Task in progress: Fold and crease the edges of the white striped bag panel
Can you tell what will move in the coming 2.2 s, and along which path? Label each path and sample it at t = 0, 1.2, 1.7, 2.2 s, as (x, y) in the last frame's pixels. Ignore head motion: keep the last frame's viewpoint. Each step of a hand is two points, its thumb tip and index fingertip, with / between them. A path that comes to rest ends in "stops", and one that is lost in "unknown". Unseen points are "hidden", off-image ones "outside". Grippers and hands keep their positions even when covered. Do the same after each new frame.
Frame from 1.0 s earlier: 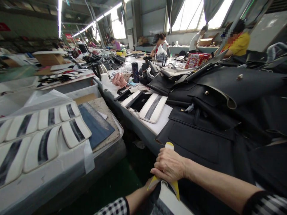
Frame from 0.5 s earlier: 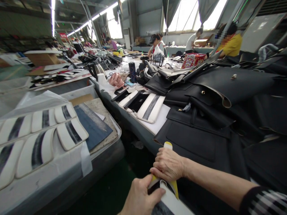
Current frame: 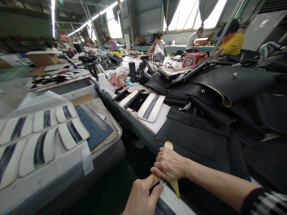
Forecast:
white striped bag panel: (168, 203) (154, 212) (161, 208) (159, 207)
yellow plastic scraper tool: (169, 170) (175, 191) (187, 195) (186, 195)
left hand: (161, 185)/(157, 193) (151, 170)/(160, 177) (161, 186)/(164, 172) (160, 187)/(167, 183)
right hand: (152, 171)/(162, 171) (160, 176)/(164, 184) (174, 175)/(177, 182) (173, 179)/(172, 181)

